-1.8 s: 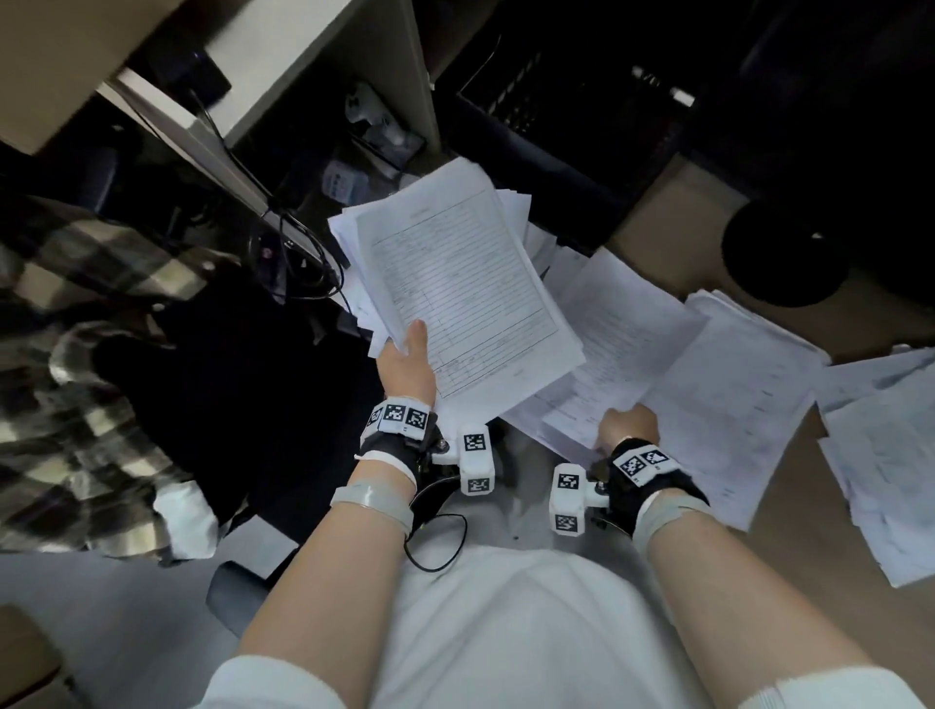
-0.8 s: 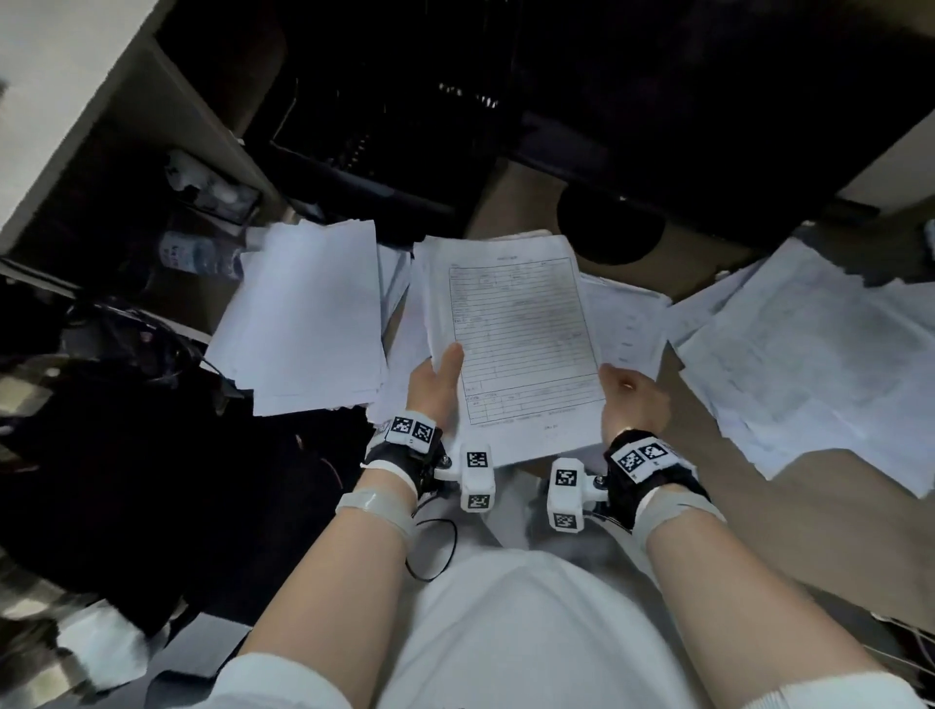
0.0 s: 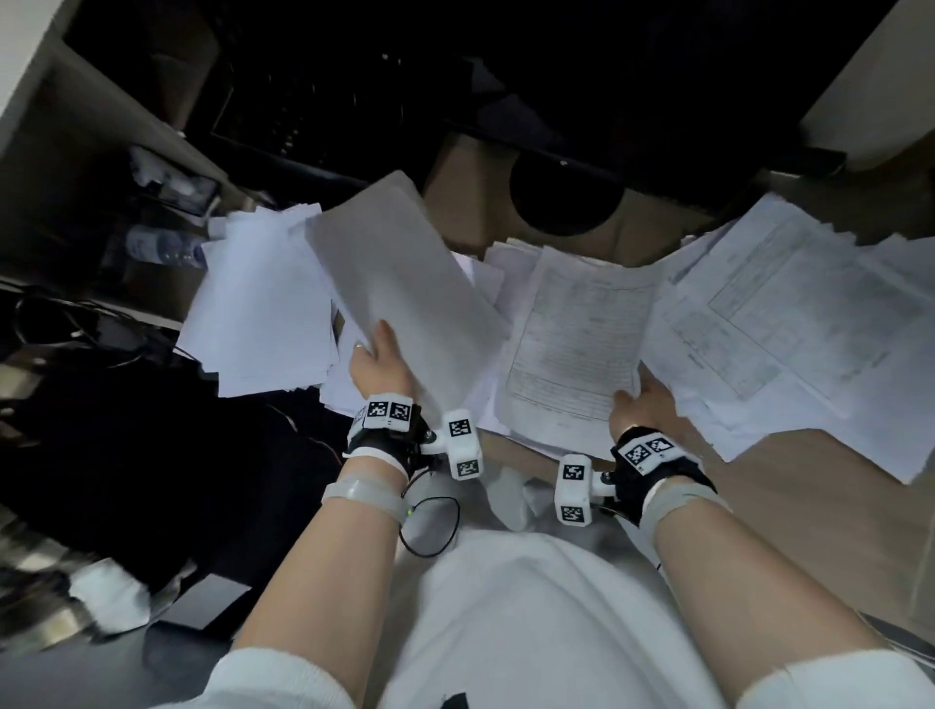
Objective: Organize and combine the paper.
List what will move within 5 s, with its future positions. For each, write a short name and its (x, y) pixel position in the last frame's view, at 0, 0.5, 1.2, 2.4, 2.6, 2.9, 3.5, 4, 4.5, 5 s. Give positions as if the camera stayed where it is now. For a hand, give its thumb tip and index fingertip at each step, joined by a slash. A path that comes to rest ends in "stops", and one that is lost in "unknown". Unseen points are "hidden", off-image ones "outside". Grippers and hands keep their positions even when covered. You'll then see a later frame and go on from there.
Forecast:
stack of white paper: (409, 292) (410, 299) (313, 313) (367, 293) (348, 300) (318, 317) (294, 310) (319, 298) (313, 322) (351, 355)
printed form sheet: (574, 348) (549, 324) (494, 338) (549, 344) (555, 328) (569, 321) (553, 331) stops
left hand: (378, 320)/(389, 341) (362, 323)/(370, 340) (268, 330)/(287, 338) (323, 314)/(331, 327) (304, 326)/(311, 340) (285, 350)/(294, 361) (253, 341)/(263, 351) (269, 317)/(276, 329) (265, 328)/(284, 339) (300, 357)/(333, 387)
right hand: (630, 391)/(637, 375) (551, 335)/(561, 343) (386, 342)/(412, 339) (510, 367)/(515, 368) (506, 363)/(511, 362) (513, 361)/(518, 363) (429, 363)/(446, 371) (392, 326)/(419, 324) (399, 318)/(405, 323) (418, 373)/(427, 367)

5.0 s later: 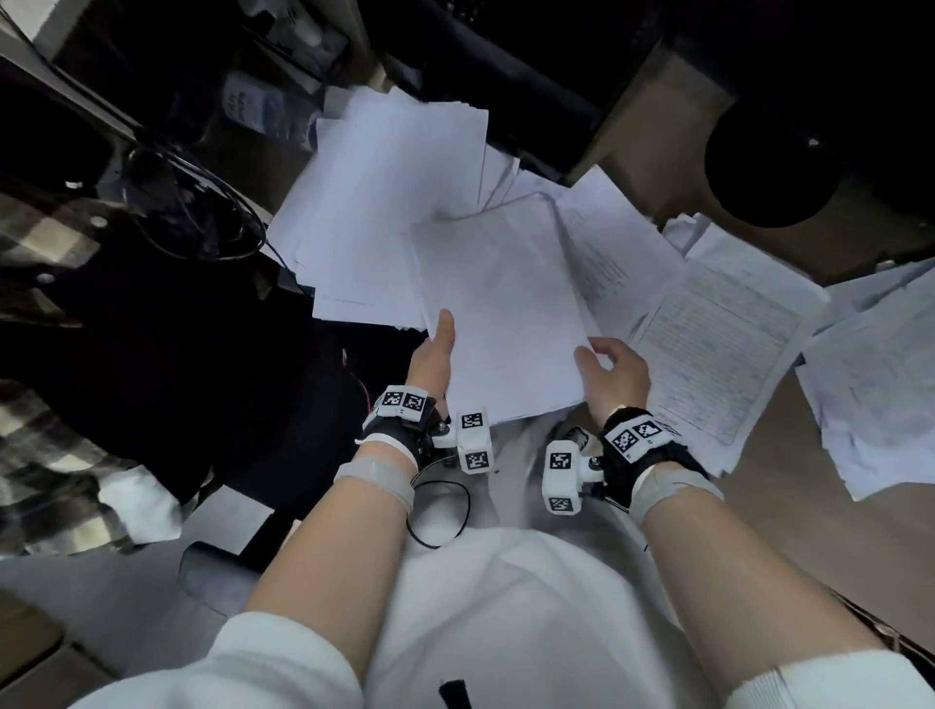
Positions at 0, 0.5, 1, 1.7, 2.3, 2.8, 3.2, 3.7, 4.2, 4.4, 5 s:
stack of white paper: (504, 310) (479, 283) (261, 171) (173, 174) (314, 190) (380, 254) (411, 297) (413, 305) (400, 307) (401, 310) (384, 311)
blank white sheet: hidden (637, 278) (561, 220) (427, 199) (341, 161) stops
blank white sheet: hidden hidden hidden hidden (285, 178) (351, 256) (389, 300) (393, 308) (407, 232) (332, 275) (364, 294)
left hand: (460, 303)/(462, 339) (456, 310)/(452, 316) (272, 260)/(291, 265) (196, 278)/(205, 273) (279, 242)/(288, 255) (316, 273)/(343, 287) (365, 322)/(386, 337) (368, 336)/(394, 346) (390, 355)/(375, 314) (351, 304)/(392, 329) (383, 333)/(372, 359)
right hand: (584, 349)/(587, 342) (683, 338)/(694, 328) (550, 293)/(555, 286) (487, 277)/(493, 275) (432, 236)/(440, 228) (504, 242)/(515, 277) (503, 315)/(513, 287) (507, 327)/(517, 330) (461, 286)/(462, 278) (405, 355)/(405, 347) (417, 294)/(438, 318)

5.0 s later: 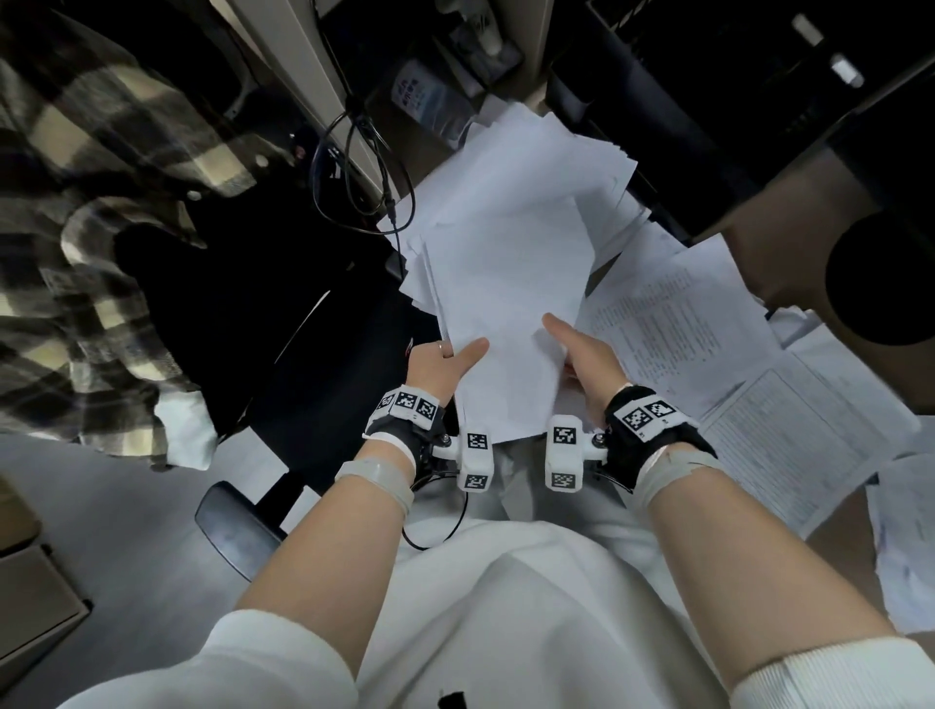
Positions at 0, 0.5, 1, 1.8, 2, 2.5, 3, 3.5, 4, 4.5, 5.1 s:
stack of white paper: (497, 322) (500, 312) (445, 131) (411, 96) (403, 99) (422, 113) (469, 178) (520, 213) (505, 236) (525, 209) (639, 299)
blank white sheet: (514, 307) (609, 307) (602, 279) (569, 235) (559, 243) (548, 213) (492, 226) stops
printed form sheet: hidden hidden hidden hidden hidden hidden hidden hidden hidden (589, 212) (690, 346)
left hand: (490, 342)/(467, 363) (473, 348)/(440, 315) (427, 232)/(412, 217) (391, 210)/(370, 191) (379, 216)/(362, 192) (394, 224)/(378, 203) (427, 258)/(404, 217) (524, 237)/(535, 267) (499, 263)/(486, 302) (538, 276)/(538, 283) (638, 350)/(630, 363)
right hand: (541, 316)/(543, 343) (624, 318)/(624, 320) (623, 290)/(625, 293) (574, 251)/(584, 256) (588, 244)/(599, 269) (555, 282)/(550, 288) (537, 255)/(545, 247) (537, 304)/(549, 240) (550, 274)/(554, 251) (636, 265)/(625, 281) (733, 391)/(713, 403)

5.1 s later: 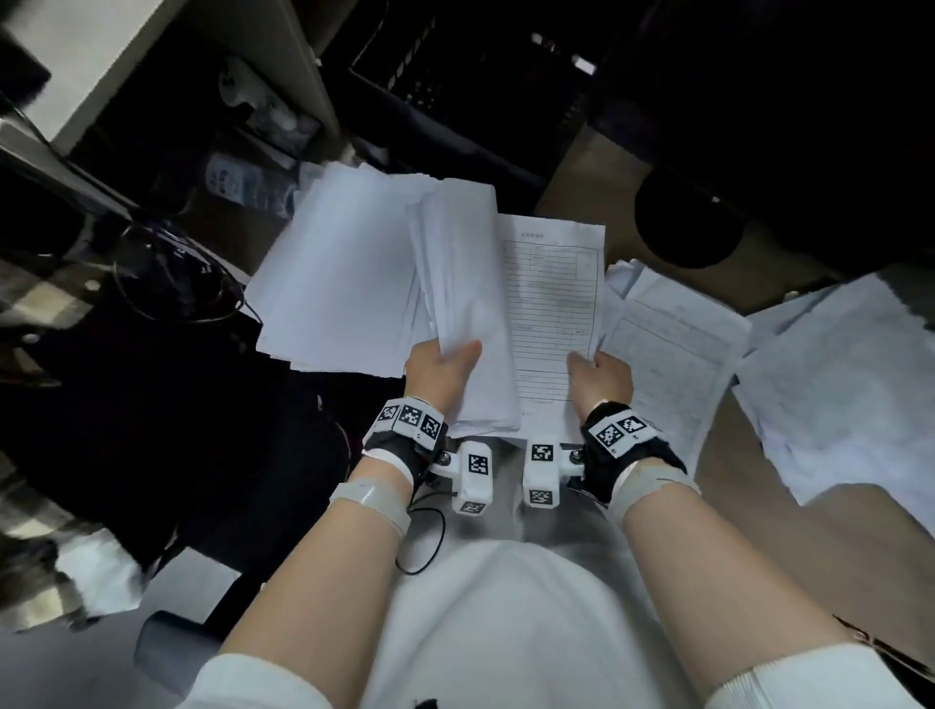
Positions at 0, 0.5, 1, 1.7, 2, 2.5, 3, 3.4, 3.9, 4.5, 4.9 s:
stack of white paper: (465, 300) (599, 318) (591, 322) (594, 328) (562, 341) (441, 333) (287, 300) (324, 280) (325, 281) (341, 294) (308, 291)
printed form sheet: (552, 322) (686, 391) (651, 359) (669, 339) stops
blank white sheet: hidden hidden hidden (580, 278) (577, 309) (497, 298) (410, 251) (314, 276) stops
left hand: (480, 343)/(479, 356) (612, 361)/(594, 365) (605, 363)/(586, 374) (582, 337)/(592, 379) (565, 370)/(565, 396) (440, 366)/(439, 406) (292, 335)/(306, 376) (319, 298)/(350, 306) (316, 285)/(350, 298) (387, 324)/(373, 312) (343, 334)/(345, 334)
right hand: (576, 350)/(566, 365) (746, 444)/(748, 442) (719, 401)/(730, 398) (671, 323)/(651, 329) (654, 349)/(655, 366) (550, 343)/(571, 359) (429, 296)/(439, 284) (380, 302)/(372, 275) (366, 278)/(369, 263) (375, 300)/(385, 300) (436, 293)/(443, 315)

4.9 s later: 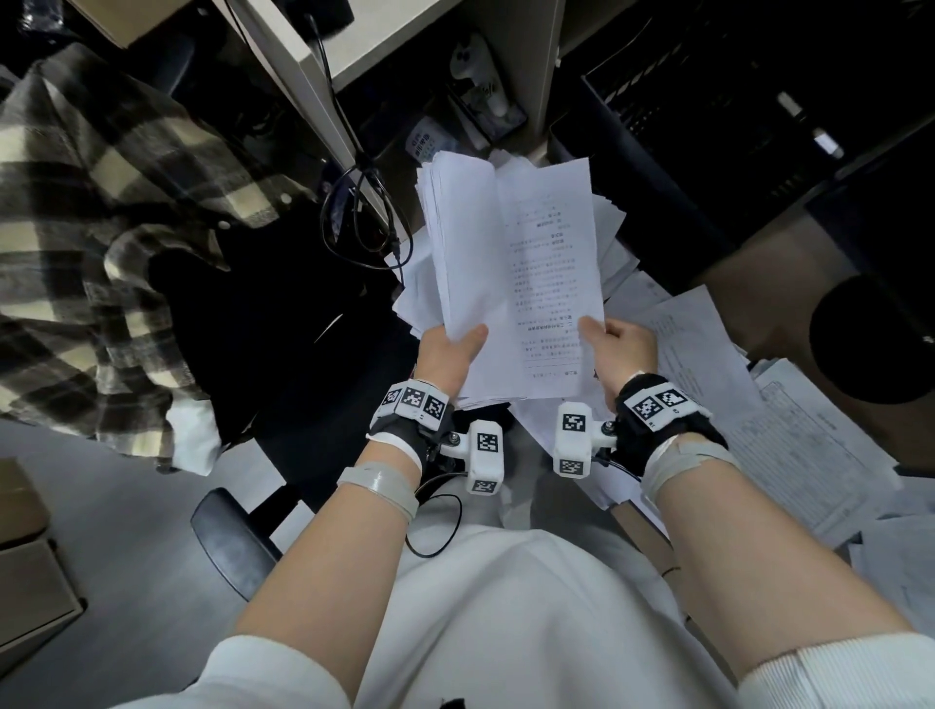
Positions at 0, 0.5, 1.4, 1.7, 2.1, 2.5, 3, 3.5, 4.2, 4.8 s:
stack of white paper: (467, 275) (575, 309) (573, 296) (551, 292) (539, 285) (546, 283) (542, 284) (526, 250) (465, 243) (576, 258)
printed text sheet: (549, 278) (672, 352) (696, 381) stops
printed text sheet: hidden hidden hidden hidden hidden hidden hidden (601, 265) (578, 311) (676, 301)
left hand: (482, 327)/(481, 327) (557, 355)/(559, 362) (560, 320)/(549, 352) (546, 312)/(536, 349) (552, 316)/(541, 350) (547, 315)/(509, 355) (533, 297)/(504, 345) (529, 309)/(525, 315) (459, 305)/(456, 312) (552, 322)/(547, 337)
right hand: (585, 324)/(584, 348) (677, 412)/(669, 428) (590, 361)/(605, 343) (599, 342)/(605, 316) (528, 384)/(575, 316) (544, 368)/(584, 314) (533, 376)/(570, 314) (600, 326)/(598, 326) (611, 373)/(596, 371) (657, 393)/(652, 387)

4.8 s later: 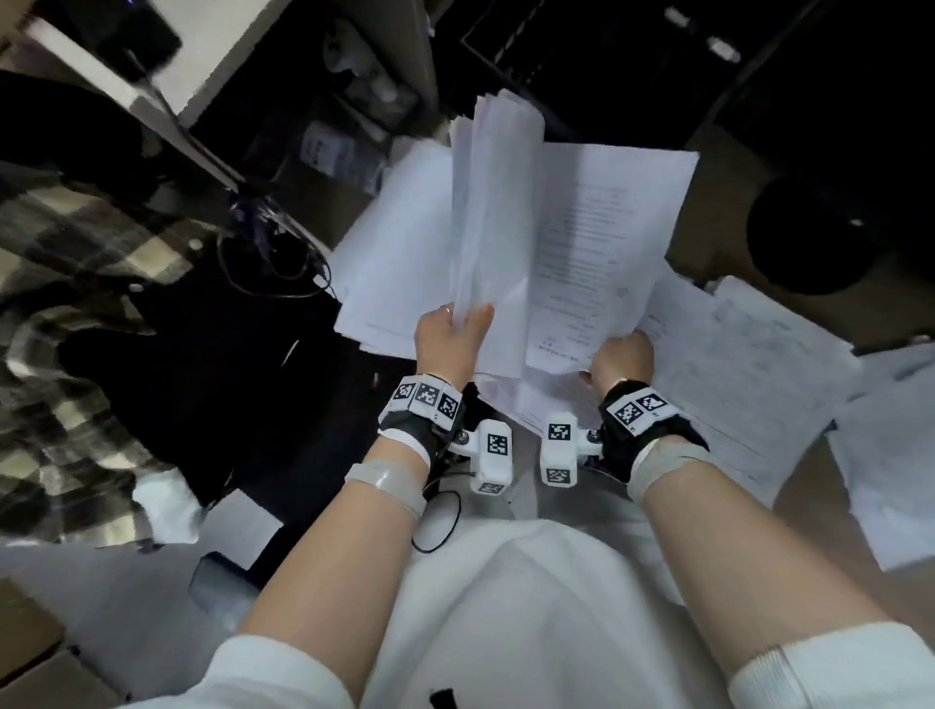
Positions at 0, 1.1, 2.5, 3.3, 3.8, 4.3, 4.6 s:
stack of white paper: (494, 234) (609, 320) (708, 247) (730, 265) (750, 283) (647, 292) (562, 319)
printed text sheet: (602, 251) (706, 367) (839, 548) stops
blank white sheet: hidden hidden (804, 250) (756, 275) (818, 276) (776, 313) (678, 336)
left hand: (488, 305)/(488, 321) (592, 390)/(566, 425) (687, 322)/(671, 324) (717, 357)/(694, 364) (735, 366)/(726, 376) (622, 364)/(622, 391) (548, 379)/(544, 396)
right hand: (613, 343)/(607, 337) (651, 414)/(683, 394) (761, 320)/(757, 321) (752, 362)/(744, 348) (766, 378)/(756, 377) (814, 361)/(797, 385) (698, 380)/(702, 405)

